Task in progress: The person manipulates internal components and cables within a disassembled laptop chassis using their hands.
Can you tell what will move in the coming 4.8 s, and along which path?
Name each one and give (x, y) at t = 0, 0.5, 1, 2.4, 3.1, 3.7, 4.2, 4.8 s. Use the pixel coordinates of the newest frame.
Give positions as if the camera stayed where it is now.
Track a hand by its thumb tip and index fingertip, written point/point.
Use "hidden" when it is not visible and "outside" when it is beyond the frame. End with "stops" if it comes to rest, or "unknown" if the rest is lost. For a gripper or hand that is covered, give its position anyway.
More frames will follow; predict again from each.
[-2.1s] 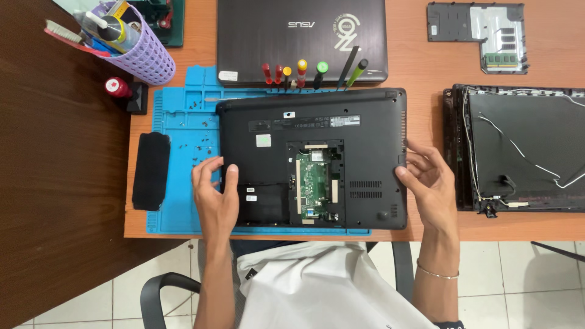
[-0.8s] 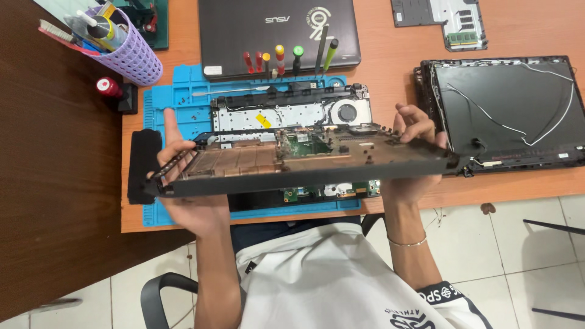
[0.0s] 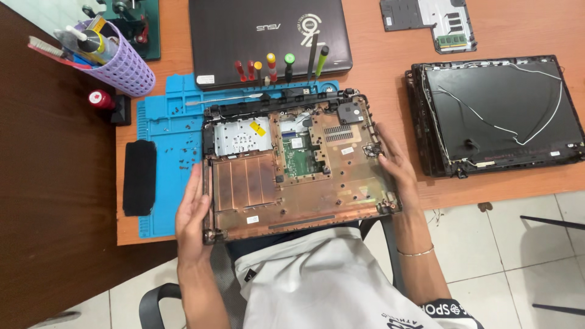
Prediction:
laptop bottom cover, black with copper lining: (297, 169) (291, 163) (296, 163) (466, 70) outside outside (424, 9) (421, 8)
black and silver access panel with RAM stick: (431, 16) (431, 16) (431, 16) (431, 16) (431, 16) (477, 8) (483, 24) (484, 30)
left hand: (208, 196)/(199, 166) (205, 185)/(198, 161) (207, 182)/(209, 161) (382, 64)/(377, 59) (378, 23)/(370, 28) (362, 33)/(357, 41) (348, 49)/(344, 56) (345, 44)/(341, 52)
right hand: (378, 158)/(380, 125) (371, 157)/(374, 128) (388, 159)/(392, 128) outside/(570, 66) (530, 10)/outside (496, 29)/(526, 2) (497, 42)/(536, 26) (499, 48)/(537, 32)

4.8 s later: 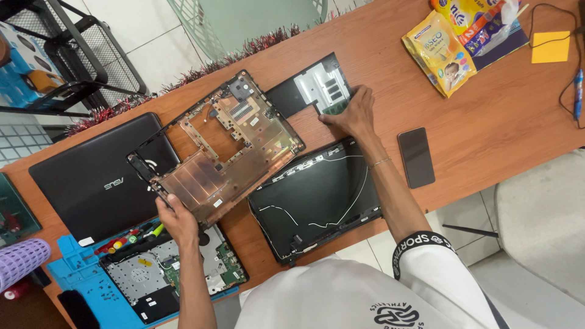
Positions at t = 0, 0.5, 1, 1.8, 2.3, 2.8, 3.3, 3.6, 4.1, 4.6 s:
laptop bottom cover, black with copper lining: (218, 149) (214, 149) (228, 138) (274, 107) stops
black and silver access panel with RAM stick: (311, 89) (311, 89) (342, 67) (323, 73) (287, 98) (276, 104) (274, 106) (274, 107) (276, 108) (276, 112)
left hand: (170, 195)/(174, 192) (166, 196)/(171, 194) (175, 182)/(179, 179) (223, 134)/(227, 135) (222, 140)/(224, 143) (222, 142)/(211, 141) (234, 122)/(218, 108) (235, 121)/(228, 112) (236, 123)/(229, 115) (235, 126)/(230, 120)
right hand: (318, 117)/(353, 88) (335, 99)/(346, 93) (370, 88)/(373, 82) (357, 93)/(359, 85) (320, 110)/(323, 102) (307, 117)/(314, 109) (306, 121)/(315, 109) (308, 118)/(316, 112) (306, 125)/(315, 121) (311, 127)/(313, 116)

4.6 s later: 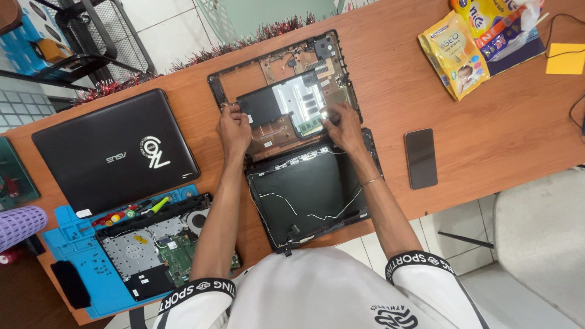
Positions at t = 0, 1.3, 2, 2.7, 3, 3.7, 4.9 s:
laptop bottom cover, black with copper lining: (284, 96) (284, 96) (284, 96) (284, 97) (282, 96) (285, 95) (296, 88)
left hand: (243, 113)/(239, 107) (241, 119)/(237, 112) (240, 121)/(236, 113) (234, 143)/(231, 141) (231, 144)/(230, 140) (235, 141)/(233, 137) (206, 184)/(210, 188)
right hand: (319, 120)/(322, 109) (323, 123)/(324, 112) (324, 124)/(329, 112) (359, 113)/(360, 99) (356, 115)/(354, 103) (359, 113)/(356, 101) (306, 151)/(310, 157)

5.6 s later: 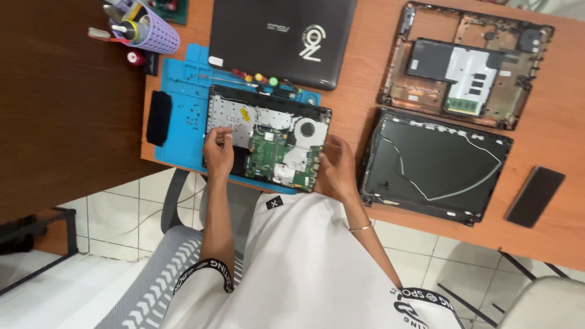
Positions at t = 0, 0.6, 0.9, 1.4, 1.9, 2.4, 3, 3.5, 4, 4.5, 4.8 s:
open laptop chassis with green motherboard: (267, 140) (276, 144) (272, 141) (262, 133) (263, 128) stops
left hand: (228, 135)/(230, 131) (224, 136)/(217, 128) (218, 134)/(214, 128) (213, 131)/(212, 124) (215, 127)/(214, 118) (215, 125)/(215, 119) (214, 125)/(213, 117) (214, 124)/(213, 117) (215, 124)/(214, 117) (216, 124)/(215, 116) (244, 123)/(243, 120)
right hand: (321, 153)/(332, 134) (322, 152)/(335, 143) (323, 152)/(333, 144) (316, 144)/(325, 132) (318, 142)/(328, 132) (318, 145)/(327, 133) (316, 145)/(328, 134) (317, 145)/(329, 133) (319, 146)/(331, 134) (320, 145)/(328, 133) (299, 135)/(303, 123)

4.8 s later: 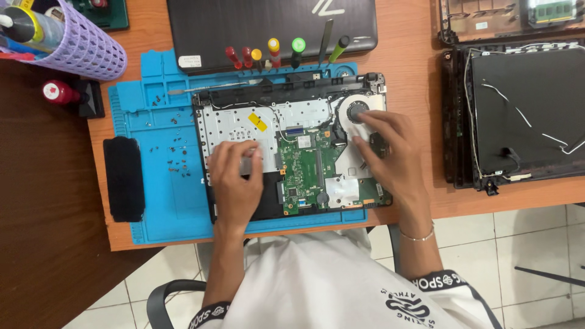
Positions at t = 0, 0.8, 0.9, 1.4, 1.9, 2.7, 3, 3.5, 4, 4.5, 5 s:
left hand: (258, 153)/(255, 149) (319, 132)/(317, 121) (319, 132)/(317, 123) (317, 134)/(318, 124) (329, 150)/(330, 137) stops
right hand: (354, 138)/(359, 115) (337, 134)/(338, 112) (344, 133)/(345, 110) (348, 148)/(345, 126) (343, 150)/(338, 138) (341, 151)/(340, 144) (340, 150)/(338, 141) (340, 149)/(341, 142) (340, 149)/(341, 143) (341, 152)/(341, 142) (341, 153)/(345, 136)

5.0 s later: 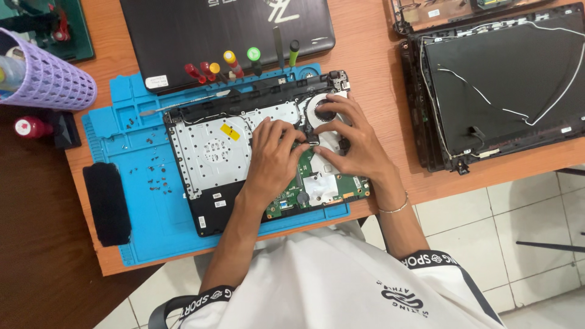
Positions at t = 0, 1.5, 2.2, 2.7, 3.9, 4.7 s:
short black internal cable: (309, 132) hidden hidden (308, 132) (298, 117) (298, 116)
left hand: (307, 146)/(301, 139) (324, 144)/(329, 136) (324, 145)/(328, 137) (274, 132)/(279, 130) (290, 128)/(288, 124) (292, 127)/(289, 124)
right hand: (317, 151)/(317, 134) (344, 138)/(345, 134) (345, 138)/(346, 134) (353, 147)/(343, 128) (301, 127)/(299, 120) (303, 128)/(299, 119)

